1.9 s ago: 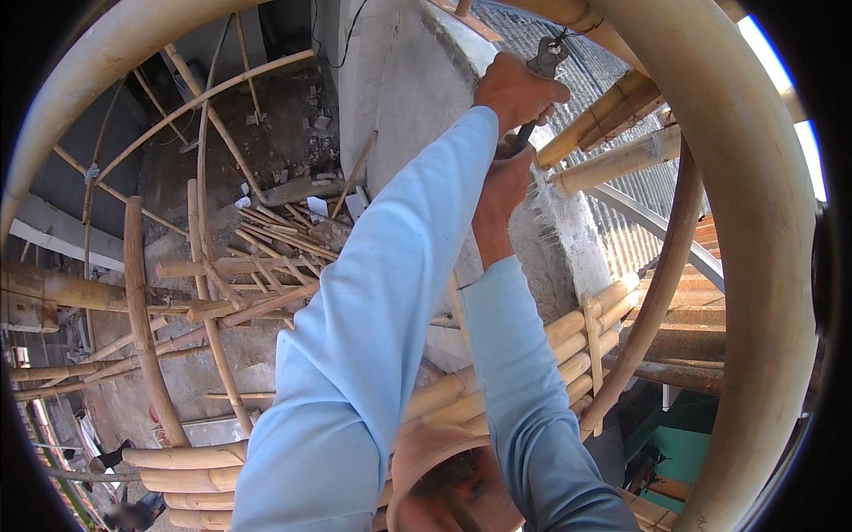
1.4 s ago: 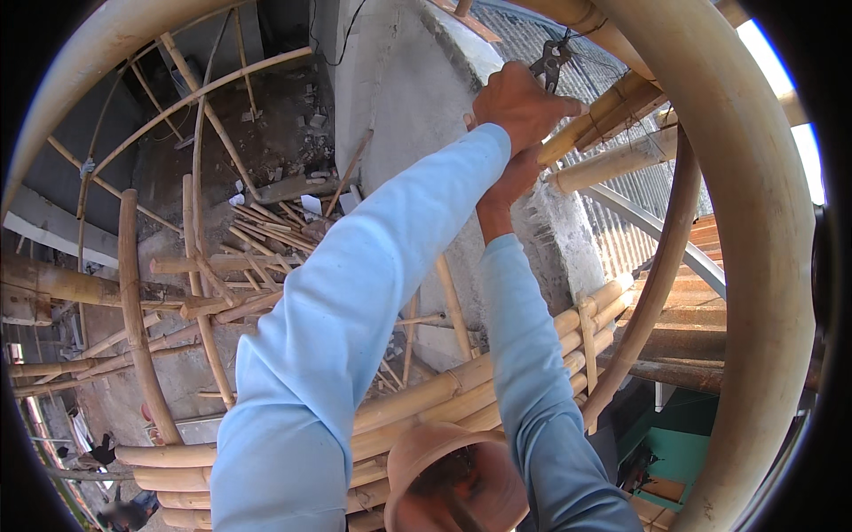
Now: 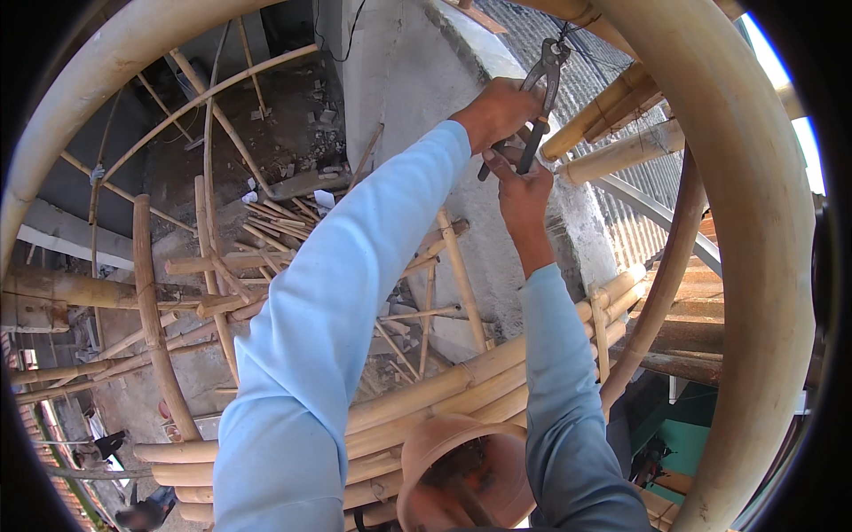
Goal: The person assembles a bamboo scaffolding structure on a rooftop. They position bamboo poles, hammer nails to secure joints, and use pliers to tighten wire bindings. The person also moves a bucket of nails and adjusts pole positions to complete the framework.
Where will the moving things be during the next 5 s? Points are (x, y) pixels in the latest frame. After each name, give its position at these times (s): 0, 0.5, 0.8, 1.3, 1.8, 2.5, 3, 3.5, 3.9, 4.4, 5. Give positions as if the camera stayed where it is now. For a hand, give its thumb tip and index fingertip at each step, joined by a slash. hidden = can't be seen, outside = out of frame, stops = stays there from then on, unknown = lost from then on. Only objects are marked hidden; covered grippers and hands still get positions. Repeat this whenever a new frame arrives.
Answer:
metal pincer pliers with black handles: (535, 101) (539, 109) (555, 104) (535, 123) (530, 129) (523, 136) (543, 122) (552, 110) (549, 110) (555, 102) (564, 104)
left hand: (534, 113)/(546, 109) (561, 108)/(558, 107) (554, 84)/(539, 41) (575, 82)/(555, 46) (561, 80)/(545, 50) (573, 58)/(559, 42) (554, 61)/(566, 27) (553, 55)/(571, 31) (552, 50)/(567, 27) (545, 58)/(567, 39) (562, 63)/(570, 46)
right hand: (486, 159)/(488, 154) (497, 151)/(508, 165) (513, 144)/(539, 165) (509, 163)/(527, 157) (518, 170)/(535, 162) (512, 153)/(523, 129) (520, 170)/(529, 147) (548, 166)/(541, 133) (530, 152)/(526, 129) (533, 135)/(567, 136) (543, 138)/(570, 143)

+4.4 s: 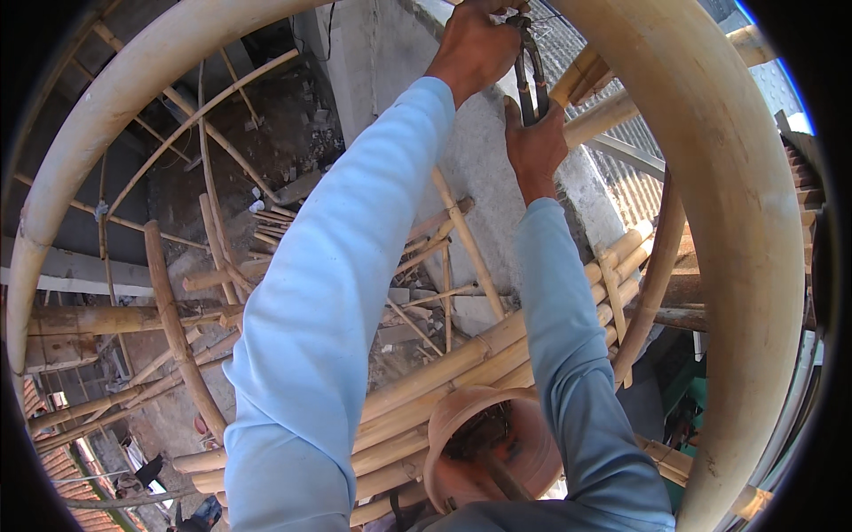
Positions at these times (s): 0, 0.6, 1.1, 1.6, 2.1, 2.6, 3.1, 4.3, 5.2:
metal pincer pliers with black handles: (530, 77) (539, 76) (553, 83) (549, 113) (527, 130) (527, 193) (535, 212) (339, 463) outside
piece of binding wire: hidden hidden hidden hidden hidden hidden (469, 152) (289, 460) hidden
left hand: (507, 38)/(527, 15) (523, 40)/(529, 22) (536, 37)/(536, 32) (527, 37)/(528, 31) (526, 19)/(515, 37) (519, 58)/(524, 93) (405, 242)/(401, 230) (304, 503)/(298, 496) (321, 436)/(303, 415)
right hand: (513, 113)/(547, 108) (524, 114)/(551, 114) (535, 126)/(543, 121) (533, 133)/(535, 128) (509, 169)/(518, 167) (549, 228)/(557, 225) (541, 260)/(547, 261) (366, 476)/(382, 472) outside

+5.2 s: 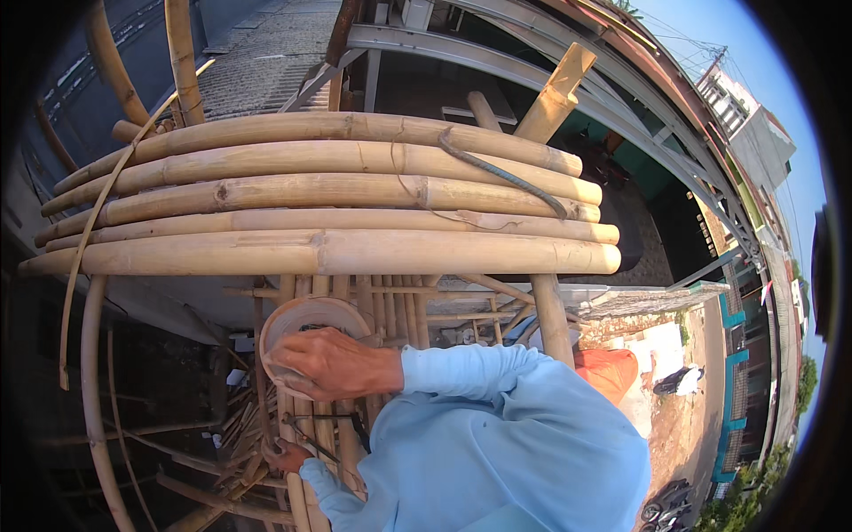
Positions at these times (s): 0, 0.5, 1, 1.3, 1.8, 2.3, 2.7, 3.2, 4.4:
hooked rebar crowbar: (503, 173) (503, 165) (292, 59) (125, 119) (63, 165) (123, 176) (93, 183) (83, 200) (89, 202)
thin split bamboo strip: (106, 189) (106, 189) (106, 189) (106, 189) (106, 189) (106, 189) (101, 234) (100, 241) (96, 242)
left hand: (278, 439)/(265, 440) (235, 374)/(226, 369) (187, 295)/(172, 286) (159, 186)/(119, 180) (109, 190)/(107, 194) (121, 268)/(104, 261) (80, 324)/(71, 321) (74, 323)/(75, 327) (74, 331)/(76, 335)
right hand: (295, 379)/(283, 355) (521, 181)/(527, 174) (346, 40)/(337, 25) (136, 119)/(142, 118) (48, 144)/(62, 123) (112, 204)/(110, 198) (105, 192)/(108, 185) (93, 203)/(98, 199) (94, 220)/(100, 213)

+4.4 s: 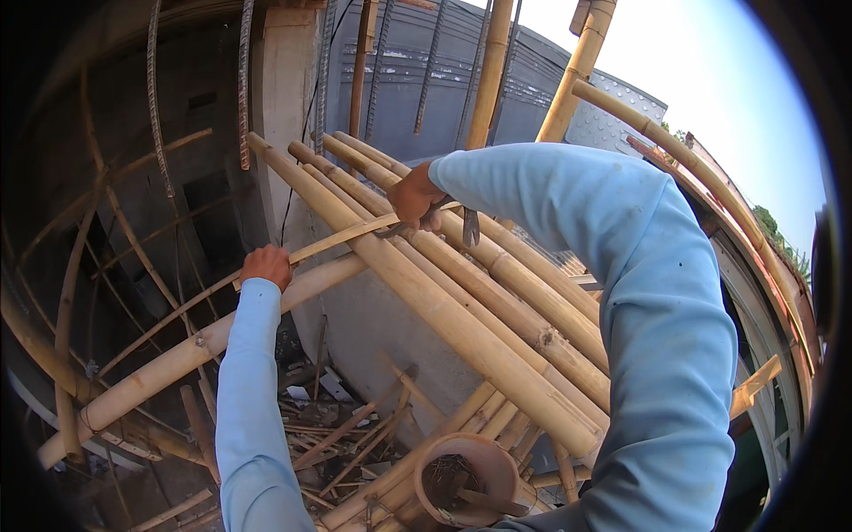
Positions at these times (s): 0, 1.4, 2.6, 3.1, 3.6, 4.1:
hooked rebar crowbar: (429, 215) (466, 244) (401, 280) (368, 314) (439, 323) (444, 257)
thin split bamboo strip: (359, 229) (384, 217) (384, 215) (387, 211) (378, 215) (375, 218)
left hand: (282, 263)/(277, 265) (301, 246)/(277, 233) (285, 228)/(283, 220) (290, 236)/(276, 223) (319, 247)/(323, 222) (325, 231)/(310, 204)
right hand: (409, 229)/(416, 229) (465, 244)/(470, 252) (399, 290)/(402, 293) (370, 335)/(374, 323) (451, 352)/(448, 348) (435, 254)/(440, 270)

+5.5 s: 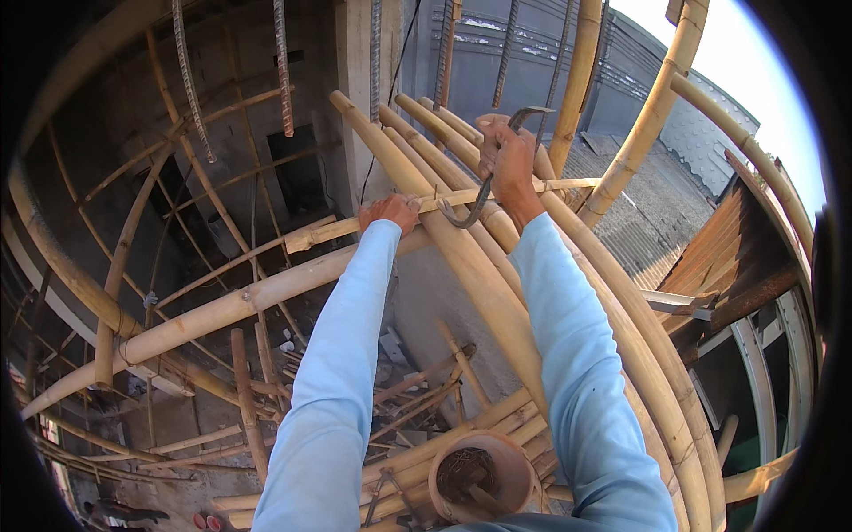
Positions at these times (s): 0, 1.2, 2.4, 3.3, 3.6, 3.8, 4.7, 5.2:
hooked rebar crowbar: (490, 173) (489, 187) (483, 217) (486, 240) (497, 246) (495, 236) (498, 233) (608, 285)
thin split bamboo strip: (433, 203) (443, 199) (442, 200) (444, 194) (453, 196) (448, 195) (441, 196) (461, 177)
small metal nail: hidden hidden hidden (431, 190) (445, 190) (435, 190) (429, 186) (374, 314)
left hand: (416, 200)/(411, 199) (419, 200)/(412, 194) (435, 195)/(424, 193) (442, 191)/(432, 184) (440, 193)/(439, 183) (430, 191)/(434, 182) (431, 187)/(431, 180) (379, 323)/(378, 314)
right hand: (485, 123)/(479, 124) (495, 150)/(497, 164) (521, 199)/(525, 203) (510, 266)/(512, 253) (517, 278)/(519, 257) (522, 258)/(518, 238) (541, 269)/(530, 246) (631, 332)/(636, 323)

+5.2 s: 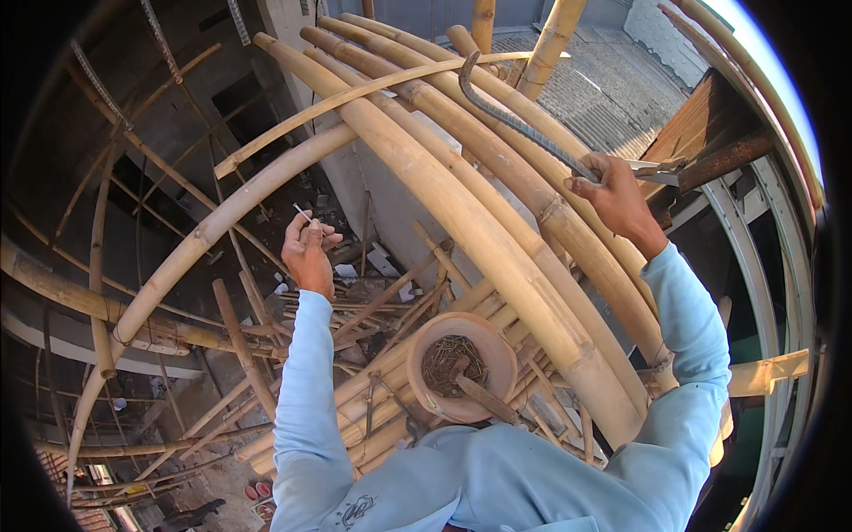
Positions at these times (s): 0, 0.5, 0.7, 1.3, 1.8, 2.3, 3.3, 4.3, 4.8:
hooked rebar crowbar: (530, 133) (680, 253) (692, 304) (691, 342) (704, 332) hidden hidden (327, 454) (327, 446)
left hand: (309, 221)/(309, 214) (348, 354)/(345, 337) (352, 347)/(352, 333) (384, 334)/(387, 325) (370, 341)/(371, 332) (353, 317)/(356, 312) (432, 290)/(436, 285) (344, 463)/(328, 462) (342, 458)/(332, 457)
right hand: (567, 178)/(575, 171) (692, 310)/(702, 303) (702, 355)/(715, 347) (694, 386)/(697, 389) (703, 368)/(708, 377) unknown

